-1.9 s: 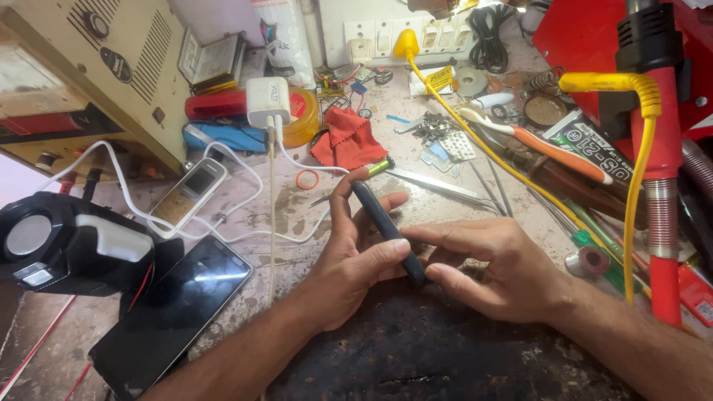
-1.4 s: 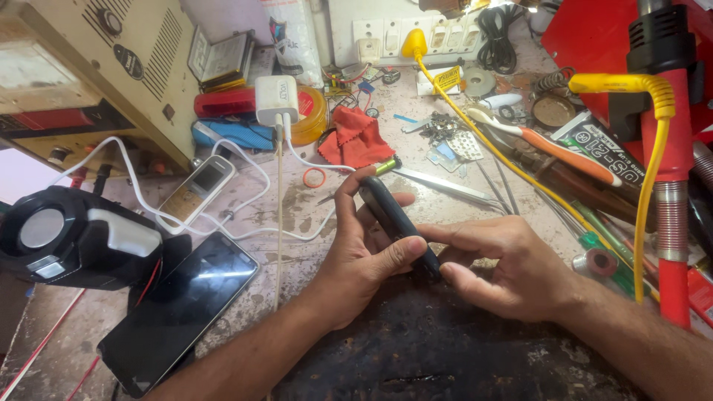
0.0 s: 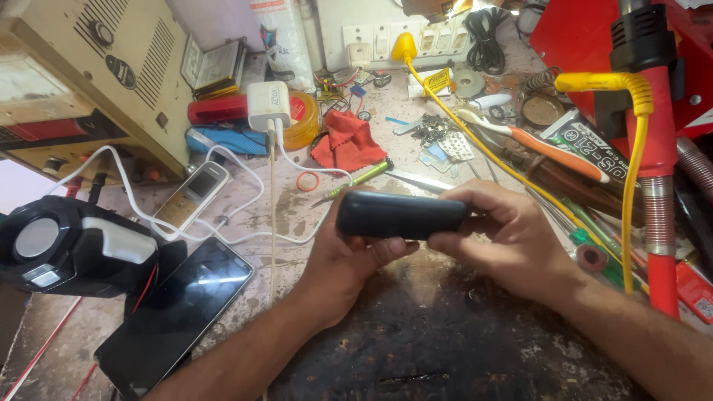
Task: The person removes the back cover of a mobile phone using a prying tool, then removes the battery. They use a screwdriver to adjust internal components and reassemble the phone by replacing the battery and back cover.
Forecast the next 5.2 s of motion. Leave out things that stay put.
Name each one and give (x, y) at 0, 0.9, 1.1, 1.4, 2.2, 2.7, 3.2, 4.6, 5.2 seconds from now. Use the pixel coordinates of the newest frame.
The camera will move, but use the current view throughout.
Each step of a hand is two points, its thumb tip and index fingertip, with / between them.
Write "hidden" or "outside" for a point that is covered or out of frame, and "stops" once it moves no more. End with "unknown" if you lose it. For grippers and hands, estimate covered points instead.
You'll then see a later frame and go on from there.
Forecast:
black keypad mobile phone: (401, 216) (404, 225) (423, 233) (428, 244) (438, 237) (395, 221) (388, 221) (360, 218) (362, 216)
dark blue phone back cover: (401, 217) (404, 227) (425, 235) (430, 244) (407, 231) (393, 222) (385, 222) (359, 220) (361, 218)
black tweezers: (485, 170) (485, 170) (485, 170) (485, 170) (485, 170) (485, 170) (489, 188) (495, 195) (441, 243)
left hand: (403, 245)/(386, 201) (361, 214)/(360, 209) (413, 270)/(391, 245) (436, 309)/(424, 219) (427, 290)/(399, 192) (431, 288)/(359, 160) (430, 278)/(358, 175) (354, 205)/(329, 176) (359, 206)/(329, 174)
right hand: (438, 248)/(433, 215) (440, 244)/(431, 212) (456, 227)/(445, 190) (456, 234)/(450, 199) (427, 290)/(429, 206) (462, 268)/(415, 199) (476, 203)/(493, 175) (489, 191)/(492, 173) (437, 254)/(420, 259)

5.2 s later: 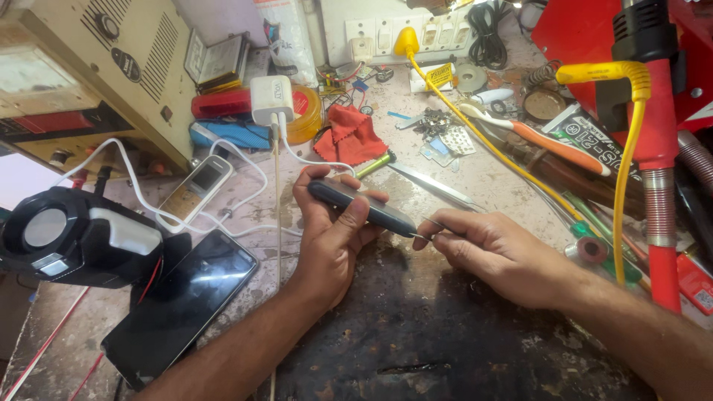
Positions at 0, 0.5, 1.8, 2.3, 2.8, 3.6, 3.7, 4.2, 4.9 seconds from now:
black keypad mobile phone: (363, 208) (359, 210) (362, 202) (358, 206) (358, 207) (360, 195) (361, 195) (363, 199) (371, 183)
dark blue phone back cover: (362, 211) (357, 212) (361, 203) (356, 207) (357, 208) (360, 195) (361, 195) (363, 198) (371, 181)
black tweezers: (441, 232) (449, 230) (446, 224) (452, 226) (451, 229) (452, 230) (454, 230) (463, 219) (467, 212)
left hand: (360, 198)/(330, 166) (372, 219)/(319, 183) (388, 217)/(328, 173) (373, 209)/(323, 163) (376, 215)/(326, 168) (370, 165)/(332, 152) (372, 169)/(330, 157) (372, 172)/(333, 165) (400, 210)/(321, 142)
right hand: (438, 246)/(421, 252) (440, 241)/(418, 252) (436, 228)/(410, 214) (444, 239)/(426, 241) (439, 243)/(415, 246) (425, 242)/(407, 251) (426, 240)/(409, 251) (433, 228)/(414, 235) (440, 221)/(419, 234)

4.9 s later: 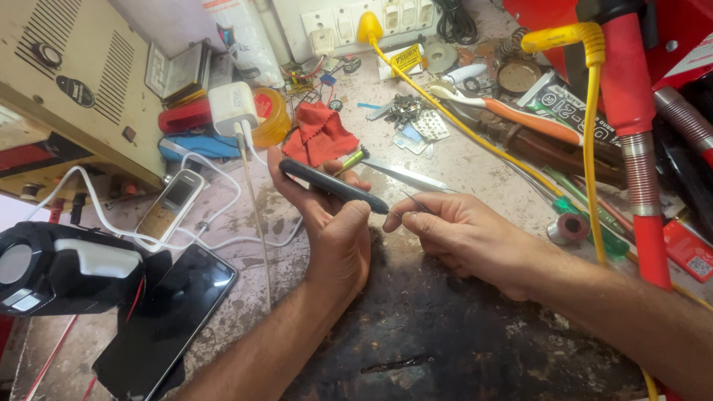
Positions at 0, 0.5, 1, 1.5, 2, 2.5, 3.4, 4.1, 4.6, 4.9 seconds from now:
black keypad mobile phone: (333, 186) (333, 190) (352, 195) (362, 202) (370, 203) (368, 198) (345, 194) (348, 200) (348, 184) (344, 173)
dark blue phone back cover: (333, 185) (333, 188) (353, 194) (363, 200) (371, 202) (369, 196) (345, 193) (348, 199) (348, 182) (344, 171)
black tweezers: (423, 209) (420, 211) (440, 199) (432, 226) (425, 227) (423, 230) (436, 203) (429, 211) (430, 199) (429, 204)
left hand: (364, 212)/(279, 150) (361, 207)/(287, 152) (374, 219)/(312, 141) (389, 227)/(337, 153) (405, 216)/(357, 161) (376, 207)/(365, 161) (347, 196)/(311, 162) (365, 205)/(315, 173) (371, 195)/(310, 161) (382, 198)/(289, 138)
right hand: (407, 218)/(389, 233) (401, 220)/(385, 236) (422, 222)/(404, 192) (413, 245)/(394, 207) (410, 242)/(392, 204) (407, 240)/(391, 206) (424, 216)/(408, 204) (409, 219)/(402, 226) (408, 204)/(395, 185) (410, 209)/(399, 190)

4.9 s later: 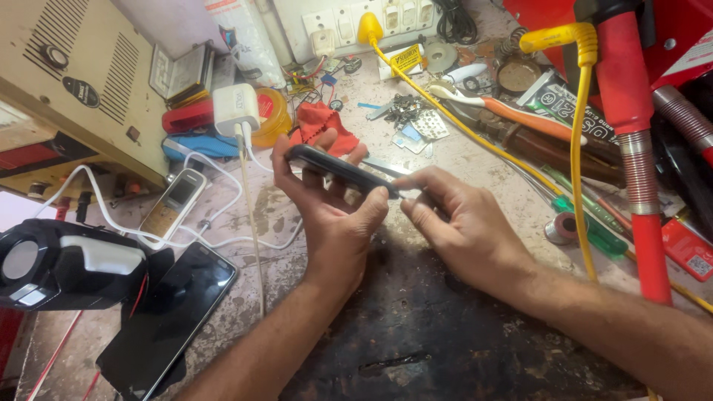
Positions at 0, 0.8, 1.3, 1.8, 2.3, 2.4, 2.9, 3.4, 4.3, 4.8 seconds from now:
black keypad mobile phone: (343, 172) (325, 187) (325, 184) (323, 184) (318, 190) (322, 191) (322, 186) stops
dark blue phone back cover: (343, 169) (325, 185) (325, 182) (323, 180) (318, 186) (322, 187) (322, 183) stops
black tweezers: (428, 202) (420, 220) (420, 208) (418, 206) (422, 212) (416, 206) (423, 210) (412, 201) (415, 198) (431, 212)
left hand: (381, 196)/(288, 137) (353, 194)/(293, 154) (350, 197)/(296, 152) (355, 199)/(289, 150) (357, 199)/(281, 157) (358, 200)/(282, 159) (354, 197)/(288, 150) (358, 197)/(287, 157) (360, 192)/(293, 157) (353, 194)/(291, 151)
right hand: (408, 207)/(398, 188) (396, 232)/(377, 185) (402, 222)/(380, 216) (400, 218)/(380, 214) (397, 211)/(383, 195) (400, 217)/(384, 208) (403, 221)/(386, 213) (399, 213)/(385, 220) (401, 206)/(380, 206) (400, 214)/(389, 216)

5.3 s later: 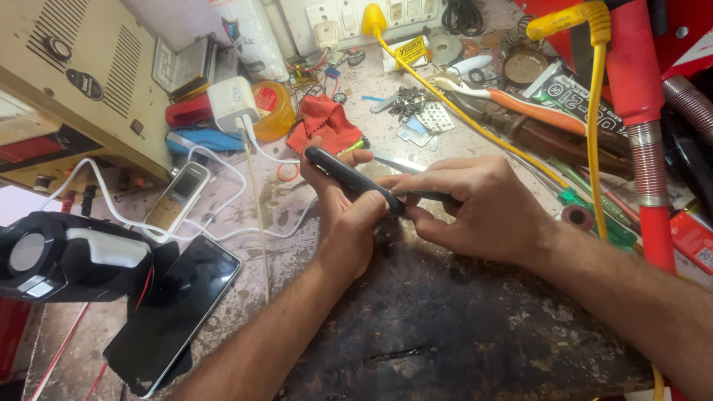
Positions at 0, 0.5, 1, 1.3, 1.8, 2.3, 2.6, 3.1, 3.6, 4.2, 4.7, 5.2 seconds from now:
black keypad mobile phone: (354, 182) (342, 178) (338, 179) (336, 180) (350, 179) (358, 178) (358, 188) (356, 199) (368, 206) (378, 218) (378, 217) (352, 195)
dark blue phone back cover: (354, 179) (342, 176) (339, 177) (337, 176) (351, 175) (360, 172) (369, 166) (398, 143) stops
flat phone battery: hidden hidden hidden hidden hidden hidden hidden (357, 207) (366, 221) (377, 231) (396, 233) (424, 273)
black tweezers: (435, 198) (428, 202) (423, 192) (417, 191) (429, 201) (440, 195) (445, 194) (451, 184) (459, 172) (417, 207) (446, 211) (453, 197)
left hand: (379, 196)/(337, 143) (366, 188)/(340, 154) (369, 196)/(294, 146) (370, 189)/(294, 143) (376, 198)/(308, 129) (379, 206)/(328, 120) (368, 196)/(345, 135) (317, 158)/(373, 144) (335, 157)/(400, 146) (372, 176)/(414, 171) (369, 175)/(393, 178) (320, 169)/(345, 133)
right hand: (414, 213)/(392, 187) (416, 216)/(402, 221) (408, 203)/(398, 219) (403, 199)/(395, 209) (417, 210)/(400, 201) (417, 202)/(418, 189) (419, 216)/(428, 189) (463, 161)/(464, 171) (438, 185)/(426, 158) (428, 199)/(422, 192) (410, 244)/(399, 192) (424, 213)/(433, 191)

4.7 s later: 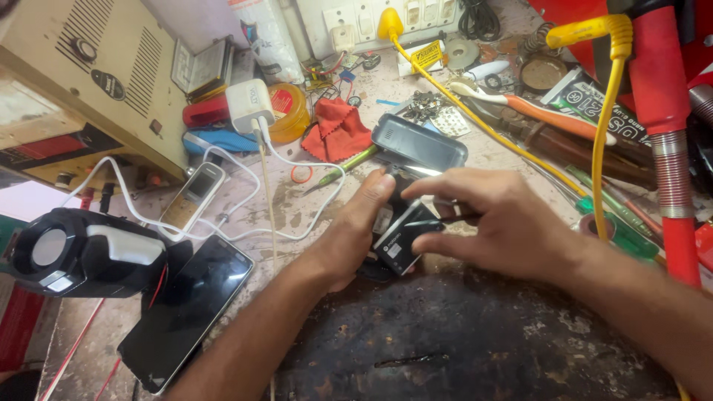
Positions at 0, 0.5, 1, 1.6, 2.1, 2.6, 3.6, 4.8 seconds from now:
black keypad mobile phone: (390, 221) (364, 199) (363, 202) (374, 207) (375, 209) (376, 209) (373, 213) (388, 219)
flat phone battery: (408, 237) (435, 278) (435, 278) (435, 278) (435, 278) (435, 278) (454, 249) (452, 235)
black tweezers: (459, 217) (466, 203) (457, 192) hidden hidden hidden hidden (468, 202)
left hand: (382, 179)/(406, 182) (334, 172)/(360, 137) (335, 169)/(362, 139) (354, 176)/(378, 147) (357, 177)/(379, 149) (357, 178)/(377, 148) (372, 166)/(379, 159) (415, 237)/(396, 196)
right hand: (422, 249)/(412, 197) (437, 218)/(446, 197) (466, 212)/(475, 196) (394, 236)/(388, 222) (395, 239)/(389, 228) (395, 237)/(391, 226) (453, 251)/(432, 229) (594, 199)/(594, 183)

